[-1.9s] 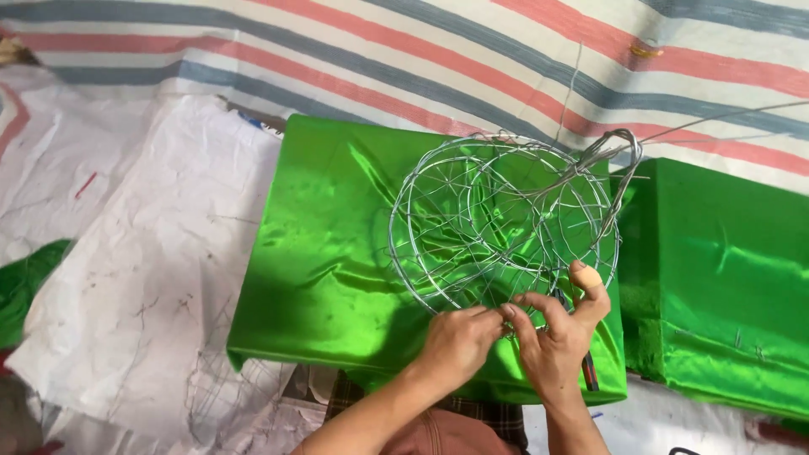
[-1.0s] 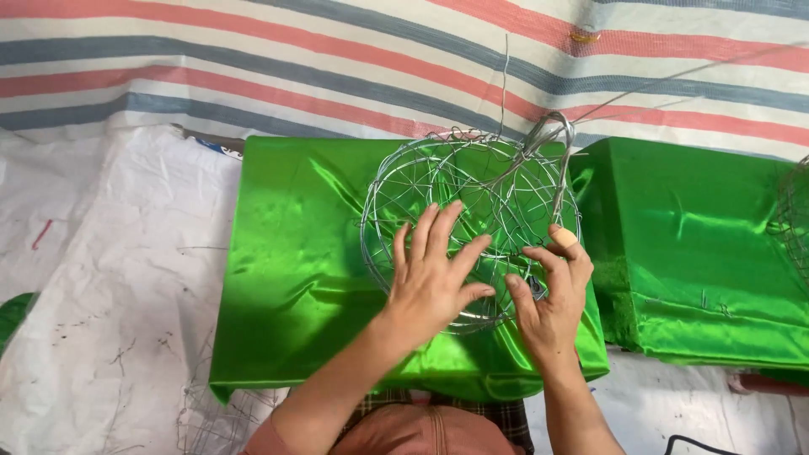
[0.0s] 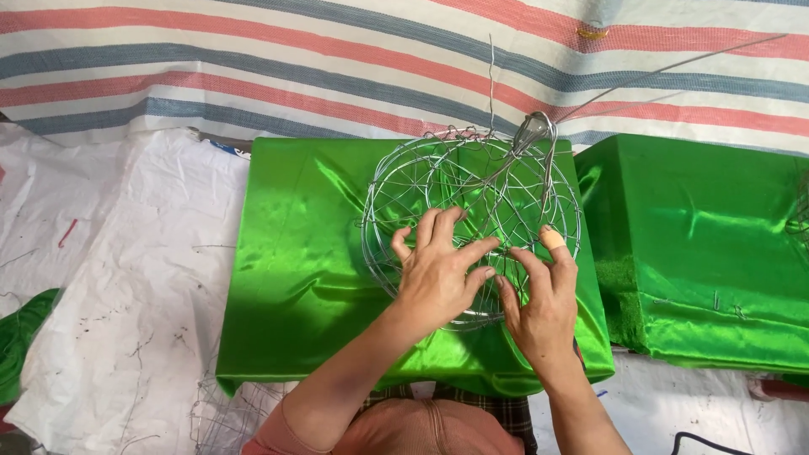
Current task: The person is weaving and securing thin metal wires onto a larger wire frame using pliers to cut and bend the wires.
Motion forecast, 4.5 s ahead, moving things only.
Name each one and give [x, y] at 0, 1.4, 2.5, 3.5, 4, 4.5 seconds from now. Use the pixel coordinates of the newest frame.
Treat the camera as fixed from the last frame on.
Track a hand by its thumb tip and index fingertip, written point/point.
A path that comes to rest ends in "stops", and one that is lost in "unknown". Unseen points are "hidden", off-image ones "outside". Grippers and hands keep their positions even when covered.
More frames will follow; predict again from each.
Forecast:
left hand: [491, 270]/[491, 246] [496, 275]/[475, 274] [485, 262]/[471, 259] [477, 292]/[469, 266] [477, 279]/[481, 252] [478, 269]/[473, 254]
right hand: [498, 273]/[510, 245] [473, 311]/[503, 285] [505, 317]/[519, 301] [474, 281]/[479, 253] [474, 291]/[483, 267] [466, 290]/[477, 255]

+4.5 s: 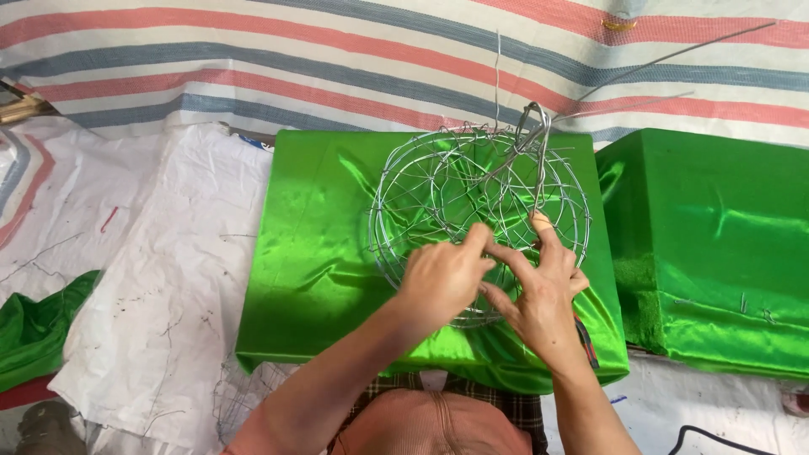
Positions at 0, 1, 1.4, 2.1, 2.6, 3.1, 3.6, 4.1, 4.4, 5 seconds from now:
left hand: [489, 260]/[484, 246] [482, 270]/[489, 262] [483, 266]/[487, 259] [497, 252]/[496, 240] [462, 255]/[463, 237] [516, 304]/[518, 255] [517, 308]/[520, 231] [515, 305]/[518, 233] [516, 308]/[513, 228] [528, 302]/[505, 223]
right hand: [477, 282]/[488, 247] [478, 298]/[504, 246] [479, 299]/[505, 245] [481, 299]/[513, 241] [481, 285]/[501, 254] [503, 247]/[518, 238] [518, 240]/[532, 240] [511, 250]/[524, 229] [518, 256]/[520, 231] [510, 235]/[514, 235]

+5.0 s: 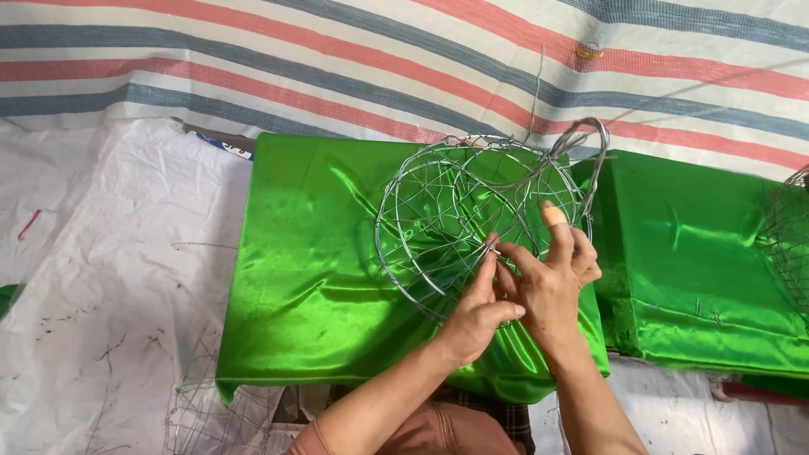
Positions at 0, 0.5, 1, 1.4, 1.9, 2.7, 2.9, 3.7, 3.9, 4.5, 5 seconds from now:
round silver wire basket frame: [483, 224] [482, 225] [480, 221] [480, 221] [482, 224] [480, 210] [487, 198] [483, 196] [484, 201] [487, 193] [480, 200]
left hand: [518, 312]/[491, 235] [517, 294]/[525, 280] [483, 245]/[499, 231] [495, 237]/[495, 224] [487, 299]/[492, 266] [452, 278]/[459, 266] [470, 269]/[478, 260] [481, 274]/[483, 265] [491, 283]/[488, 263] [516, 282]/[503, 257] [455, 305]/[452, 285]
right hand: [498, 247]/[502, 247] [500, 256]/[505, 240] [497, 250]/[497, 248] [502, 249]/[496, 239] [540, 286]/[544, 265] [484, 335]/[487, 303] [476, 315]/[491, 272] [466, 306]/[471, 275] [490, 311]/[485, 282] [480, 308]/[479, 288] [476, 315]/[475, 287]

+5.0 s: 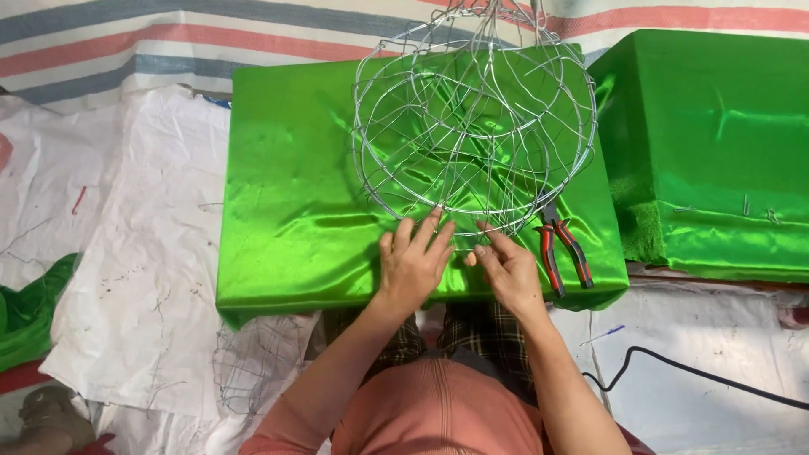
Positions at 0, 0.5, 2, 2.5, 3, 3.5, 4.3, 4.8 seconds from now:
round silver wire basket frame: [474, 126] [466, 112] [471, 97] [469, 111] [476, 126] [471, 130] [475, 122] [475, 120]
left hand: [454, 242]/[451, 222] [460, 216]/[450, 219] [479, 184]/[470, 186] [468, 207]/[462, 204] [452, 251]/[459, 233] [420, 229]/[418, 211] [449, 236]/[453, 208] [435, 224]/[450, 208]
right hand: [480, 252]/[478, 223] [459, 234]/[457, 234] [491, 209]/[522, 193] [494, 233]/[531, 207] [503, 245]/[528, 218] [508, 253]/[523, 228] [507, 256]/[513, 240] [499, 238]/[488, 235]

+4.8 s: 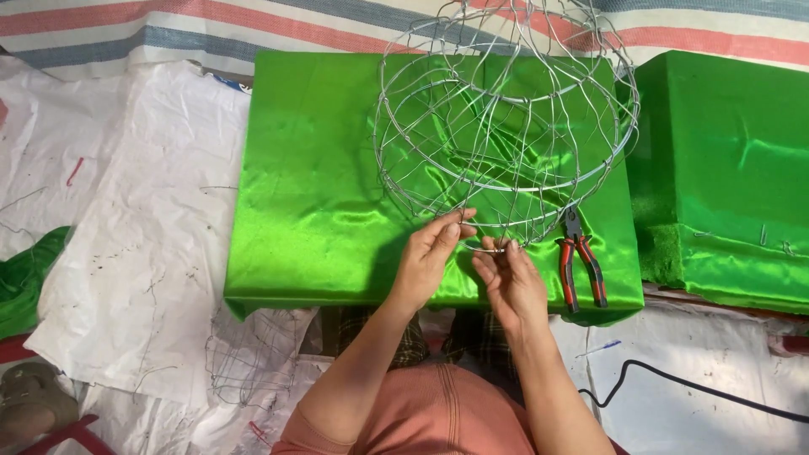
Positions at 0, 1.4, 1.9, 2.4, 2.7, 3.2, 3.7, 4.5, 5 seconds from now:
round silver wire basket frame: [506, 123] [490, 132] [500, 137] [499, 133] [497, 132] [495, 133] [494, 134] [492, 136] [504, 129]
left hand: [457, 226]/[473, 210] [499, 269]/[487, 210] [512, 259]/[485, 191] [520, 235]/[492, 175] [520, 235]/[492, 179] [494, 207]/[489, 185] [496, 174]/[488, 158] [445, 276]/[449, 244] [455, 272]/[465, 231]
right hand: [515, 245]/[504, 241] [572, 217]/[573, 200] [548, 164]/[543, 149] [519, 154]/[522, 153] [514, 154]/[519, 156] [515, 153]/[518, 150] [519, 155]/[520, 150] [481, 270]/[478, 260] [485, 249]/[486, 247]

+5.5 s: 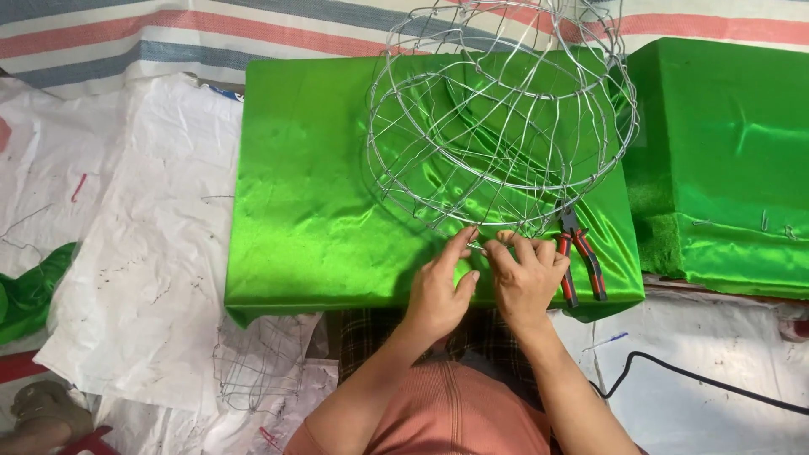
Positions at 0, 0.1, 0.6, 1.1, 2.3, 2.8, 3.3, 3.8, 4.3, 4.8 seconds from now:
round silver wire basket frame: [503, 119] [505, 118] [493, 118] [500, 121] [509, 112] [508, 109] [496, 109] [501, 105] [497, 110] [493, 104]
left hand: [473, 279]/[472, 227] [471, 265]/[466, 214] [467, 234]/[472, 237] [472, 237]/[474, 242] [477, 237]/[483, 222] [459, 226]/[479, 233] [473, 226]/[477, 218] [478, 240]/[474, 215] [482, 230]/[471, 231] [483, 231]/[472, 231]
right hand: [488, 240]/[490, 248] [486, 241]/[491, 247] [496, 241]/[497, 227] [497, 218]/[500, 221] [496, 206]/[506, 210] [496, 203]/[505, 204] [503, 269]/[503, 250] [518, 228]/[504, 239] [561, 255]/[566, 254] [555, 262]/[571, 264]

